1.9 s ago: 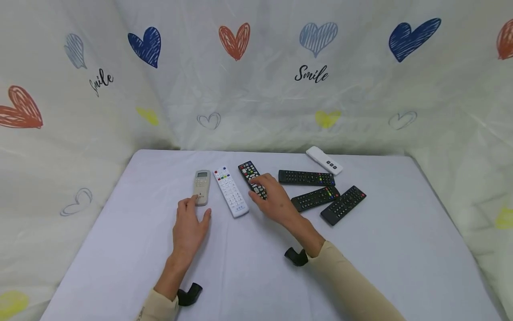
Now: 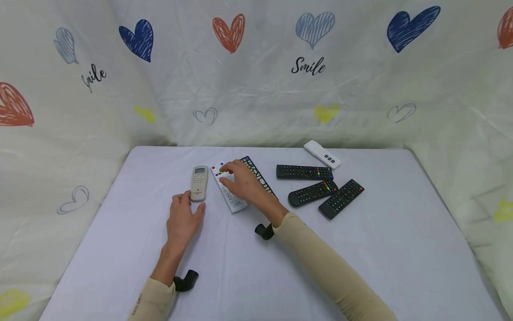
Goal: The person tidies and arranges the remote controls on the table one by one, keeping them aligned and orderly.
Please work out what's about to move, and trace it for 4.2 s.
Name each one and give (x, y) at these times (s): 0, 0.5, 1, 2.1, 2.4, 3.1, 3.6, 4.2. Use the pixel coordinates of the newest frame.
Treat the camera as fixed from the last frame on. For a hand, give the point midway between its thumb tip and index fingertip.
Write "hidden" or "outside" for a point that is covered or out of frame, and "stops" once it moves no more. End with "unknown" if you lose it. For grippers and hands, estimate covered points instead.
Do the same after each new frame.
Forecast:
right hand: (226, 175) (223, 174) (222, 175) (214, 174) (214, 173) (213, 176) stops

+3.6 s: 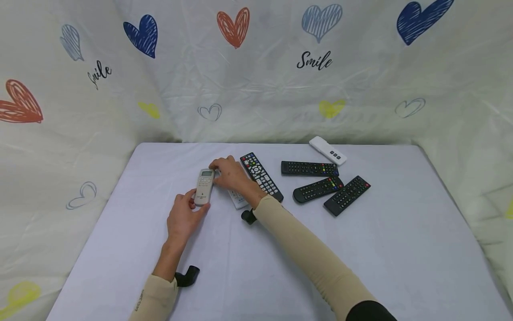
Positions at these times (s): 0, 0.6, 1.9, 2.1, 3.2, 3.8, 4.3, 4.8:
small beige remote with display: (204, 187) (203, 190) (194, 200) (193, 203) (187, 207) stops
left hand: (208, 198) (206, 201) (198, 213) (196, 216) (190, 220) stops
right hand: (217, 174) (215, 175) (205, 186) (203, 188) (198, 194) stops

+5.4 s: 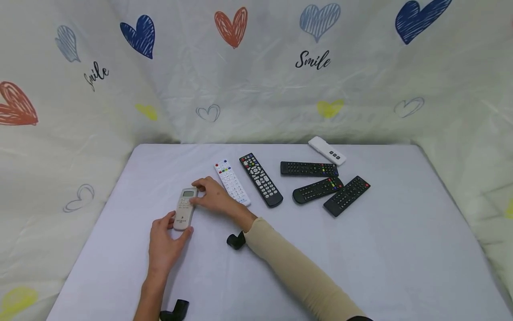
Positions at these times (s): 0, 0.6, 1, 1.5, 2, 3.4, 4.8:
long white remote with colored buttons: (232, 183) (232, 183) (232, 183) (232, 183) (232, 183) (234, 185) (230, 193)
left hand: (187, 222) (199, 212) (209, 212) (224, 212) (231, 211) (242, 208) (235, 210)
right hand: (196, 193) (209, 171) (221, 165) (228, 165) (231, 165) (230, 171) (230, 173)

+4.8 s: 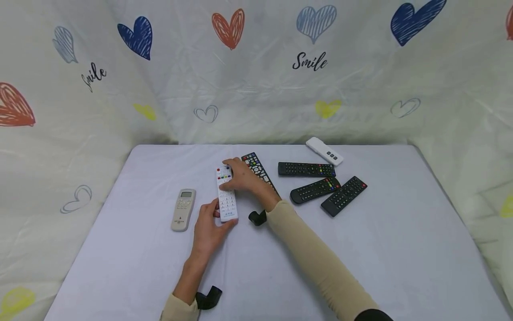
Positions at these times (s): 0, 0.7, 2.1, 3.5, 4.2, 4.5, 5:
long white remote with colored buttons: (227, 193) (223, 197) (217, 207) (209, 213) stops
left hand: (233, 211) (229, 216) (219, 230) (210, 236) stops
right hand: (228, 174) (229, 177) (224, 187) (219, 191) (218, 191) (218, 191) (221, 187)

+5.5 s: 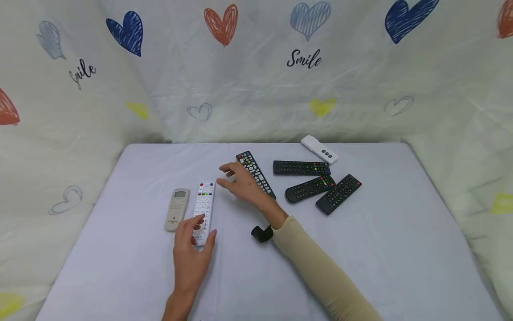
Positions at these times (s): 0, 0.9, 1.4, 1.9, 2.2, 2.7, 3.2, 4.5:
large black remote with white buttons: (256, 177) (256, 177) (255, 178) (253, 181) (251, 184) (250, 184) (250, 184) (244, 196)
left hand: (216, 225) (245, 218) (247, 215) (248, 211) (248, 207) (253, 208) (254, 208) (247, 218)
right hand: (225, 175) (249, 159) (259, 162) (260, 168) (258, 170) (255, 162) (251, 163) (249, 174)

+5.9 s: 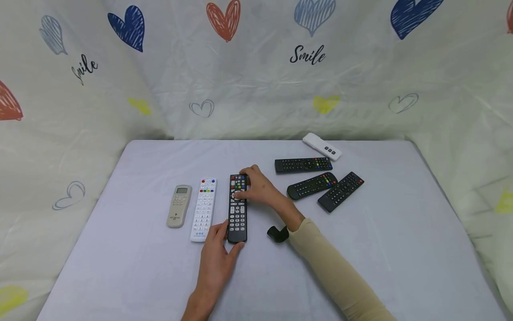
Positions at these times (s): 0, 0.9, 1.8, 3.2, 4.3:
left hand: (242, 233) (240, 236) (240, 235) (275, 210) (280, 199)
right hand: (243, 184) (242, 186) (243, 184) (290, 165) (312, 163)

